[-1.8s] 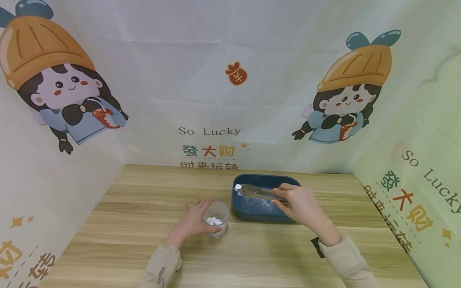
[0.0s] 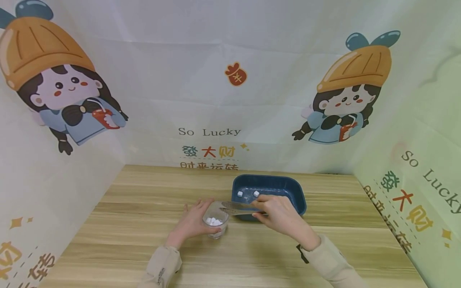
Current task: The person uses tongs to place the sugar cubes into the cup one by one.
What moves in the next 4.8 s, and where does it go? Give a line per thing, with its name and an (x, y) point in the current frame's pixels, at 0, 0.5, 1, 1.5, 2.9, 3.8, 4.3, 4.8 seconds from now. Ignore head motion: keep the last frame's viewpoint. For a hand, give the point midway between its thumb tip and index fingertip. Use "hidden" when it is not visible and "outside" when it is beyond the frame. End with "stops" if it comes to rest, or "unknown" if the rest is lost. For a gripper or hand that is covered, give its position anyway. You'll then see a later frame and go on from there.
metal tongs: (241, 208) (247, 205) (258, 200) (268, 193) (271, 187) (266, 192) stops
right hand: (245, 206) (250, 204) (260, 200) (268, 192) stops

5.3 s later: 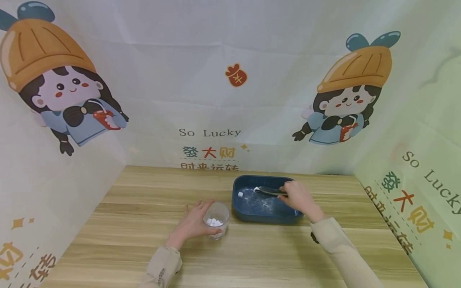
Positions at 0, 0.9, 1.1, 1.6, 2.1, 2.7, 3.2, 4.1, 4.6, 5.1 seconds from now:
metal tongs: (272, 191) (274, 194) (272, 194) (258, 196) (243, 204) (240, 206) (242, 205) (259, 194) (265, 187) (262, 184)
white sugar cube: (256, 190) (253, 189) (250, 190) (235, 192) (221, 201) (218, 219) (218, 219) hidden hidden hidden
right hand: (270, 191) (272, 194) (271, 195) (261, 197) (246, 203) (243, 203) (245, 203) (259, 193) (264, 185) (264, 186)

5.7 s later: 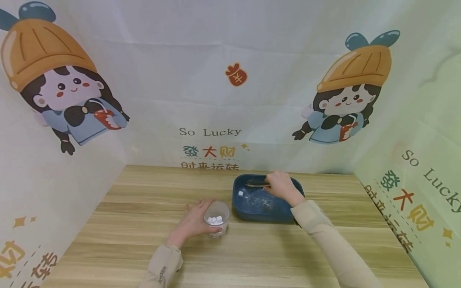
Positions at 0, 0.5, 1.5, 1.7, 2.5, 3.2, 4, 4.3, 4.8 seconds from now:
metal tongs: (259, 185) (252, 189) (251, 191) (251, 191) (261, 190) (277, 189) (279, 192) (275, 193) (261, 191)
white sugar cube: (241, 193) (241, 193) (241, 193) (240, 194) (248, 190) (262, 186) (260, 186) (255, 186) (241, 186)
right hand: (260, 185) (255, 189) (254, 191) (255, 191) (261, 191) (274, 187) (278, 192) (274, 193) (263, 192)

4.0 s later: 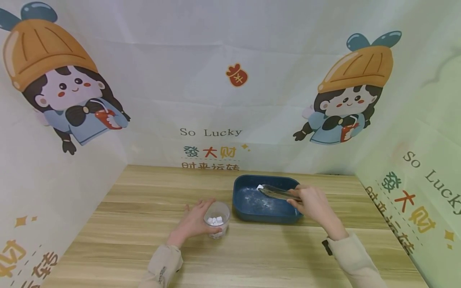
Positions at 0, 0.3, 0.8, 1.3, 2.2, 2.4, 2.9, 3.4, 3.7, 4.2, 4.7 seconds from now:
metal tongs: (279, 193) (276, 194) (261, 192) (246, 196) (238, 206) (239, 206) (246, 205) (256, 203) (263, 204) (279, 211) (291, 223)
white sugar cube: (260, 187) (255, 187) (241, 186) (223, 194) hidden hidden hidden hidden hidden hidden hidden
right hand: (278, 193) (275, 194) (263, 192) (247, 197) (240, 203) (241, 203) (248, 203) (259, 202) (266, 202) (279, 206) (290, 216)

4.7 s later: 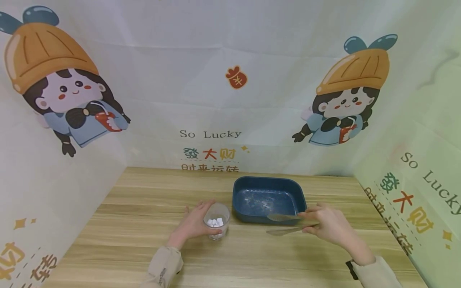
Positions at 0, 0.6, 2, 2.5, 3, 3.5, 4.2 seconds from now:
metal tongs: (290, 224) (299, 232) (304, 236) (303, 237) (303, 237) (303, 238) hidden
right hand: (290, 217) (295, 224) (301, 229) (303, 232) (303, 235) (303, 236) unknown

